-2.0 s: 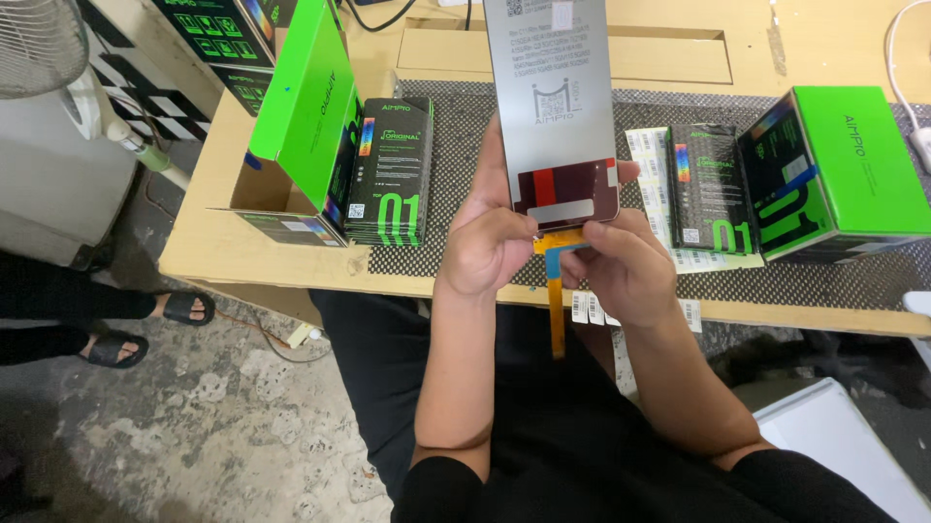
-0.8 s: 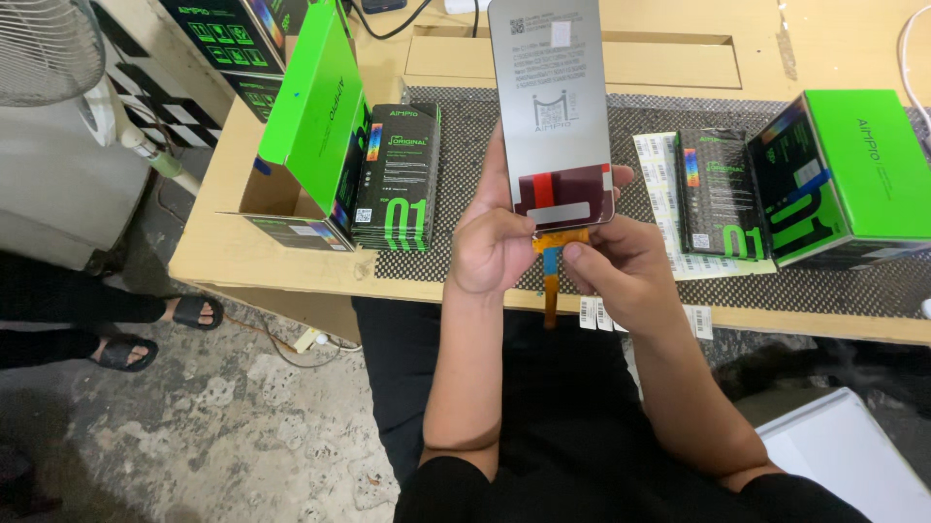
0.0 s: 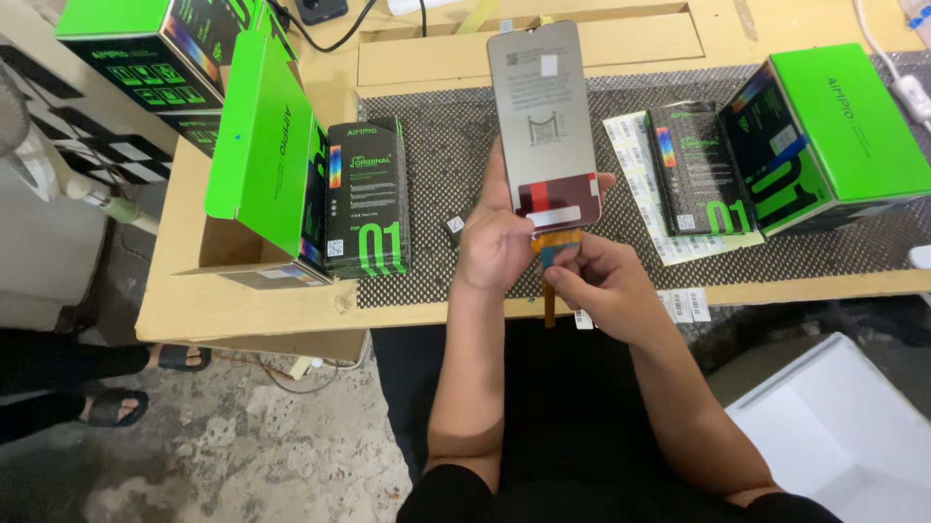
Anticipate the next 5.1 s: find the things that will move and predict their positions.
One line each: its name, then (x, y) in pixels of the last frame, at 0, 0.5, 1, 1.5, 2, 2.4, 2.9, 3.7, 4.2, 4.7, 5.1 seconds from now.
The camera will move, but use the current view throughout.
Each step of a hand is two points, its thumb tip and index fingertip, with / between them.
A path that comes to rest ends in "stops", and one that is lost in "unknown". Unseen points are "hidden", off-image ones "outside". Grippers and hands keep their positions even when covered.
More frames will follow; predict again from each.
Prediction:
phone display panel with orange flex cable: (544, 128) (512, 117) (521, 120) (563, 139) (571, 151) (572, 152) (568, 138) (555, 143) (550, 130) (551, 161) (574, 193)
left hand: (538, 227)/(527, 124) (516, 215)/(483, 132) (524, 219)/(492, 132) (573, 245)/(522, 154) (576, 272)/(531, 167) (581, 258)/(533, 166) (567, 245)/(533, 166) (562, 212)/(544, 157) (558, 222)/(557, 168) (551, 256)/(567, 204) (559, 285)/(588, 240)
right hand: (549, 279)/(556, 283) (546, 310)/(544, 296) (568, 331)/(565, 317) (577, 268)/(585, 242) (581, 264)/(587, 251) (586, 258)/(586, 249) (601, 194)/(605, 147) (540, 242)/(618, 150) (572, 230)/(590, 172) (564, 265)/(537, 257) (586, 219)/(560, 210)

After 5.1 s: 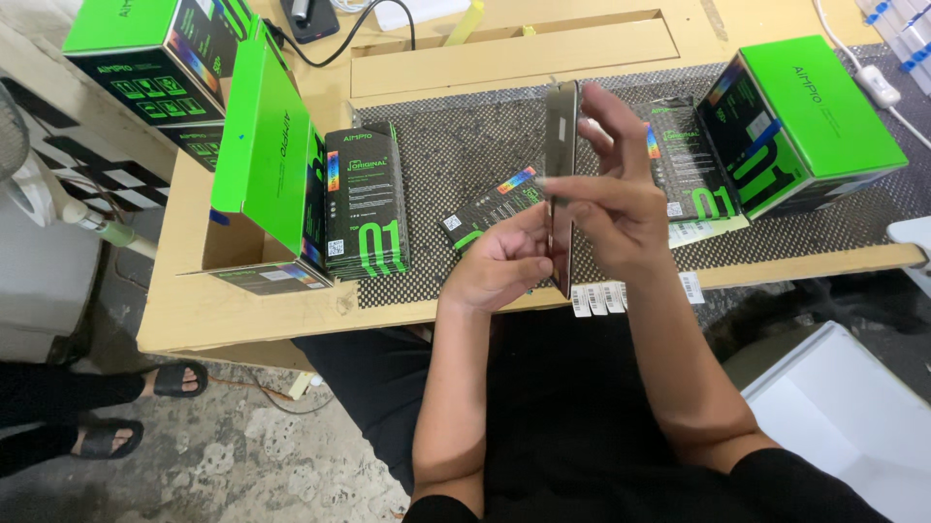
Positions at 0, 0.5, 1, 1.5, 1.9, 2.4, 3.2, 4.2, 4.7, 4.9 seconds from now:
phone display panel with orange flex cable: (561, 182) (565, 199) (572, 225) (560, 192) (529, 176) (544, 173) (537, 186) (537, 269) (549, 259) (557, 255)
left hand: (553, 272)/(578, 230) (554, 289)/(574, 257) (555, 307)/(588, 258) (551, 277)/(567, 225) (535, 265)/(505, 172) (582, 273)/(582, 214) (576, 294)/(580, 283) (534, 208)/(527, 185) (547, 190)/(544, 166) (564, 196)/(562, 168)
right hand: (574, 204)/(549, 197) (586, 173)/(574, 112) (592, 224)/(554, 134) (586, 174)/(588, 99) (538, 216)/(560, 142) (562, 200)/(532, 167) (550, 232)/(521, 157) (544, 306)/(501, 201) (557, 297)/(522, 188) (563, 293)/(535, 175)

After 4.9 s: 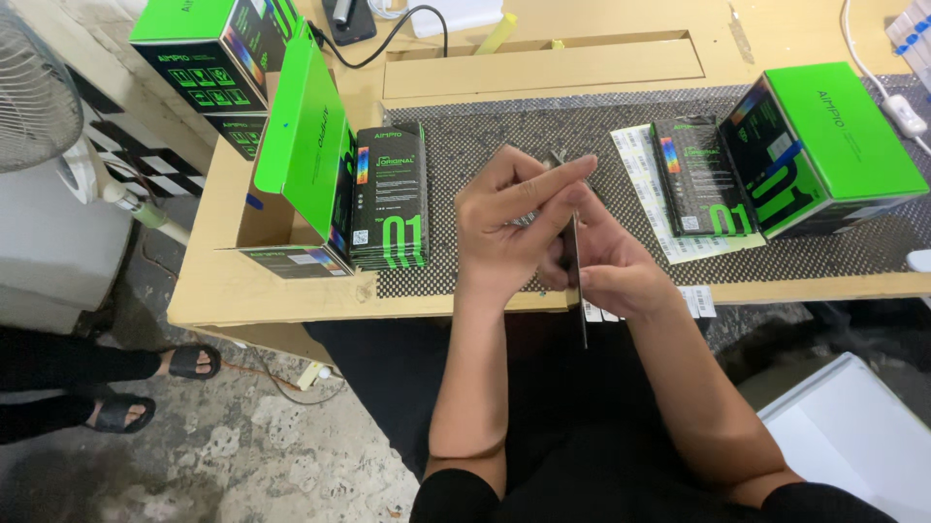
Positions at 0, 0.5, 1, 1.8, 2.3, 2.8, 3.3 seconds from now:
phone display panel with orange flex cable: (573, 254) (599, 176) (620, 152) (584, 160) (583, 165) (576, 162) (514, 142)
clear protective film with green logo: hidden hidden hidden (582, 163) (581, 168) (575, 165) (527, 241)
left hand: (583, 197)/(584, 171) (599, 256)/(607, 236) (557, 240)/(569, 220) (550, 247)/(552, 243) (552, 259)/(553, 245) (549, 260)/(550, 253) (510, 251)/(499, 230)
right hand: (575, 292)/(557, 179) (597, 217)/(622, 124) (595, 180)/(620, 130) (656, 126)/(657, 104) (647, 101)/(645, 91) (629, 97)/(628, 110) (580, 301)/(582, 294)

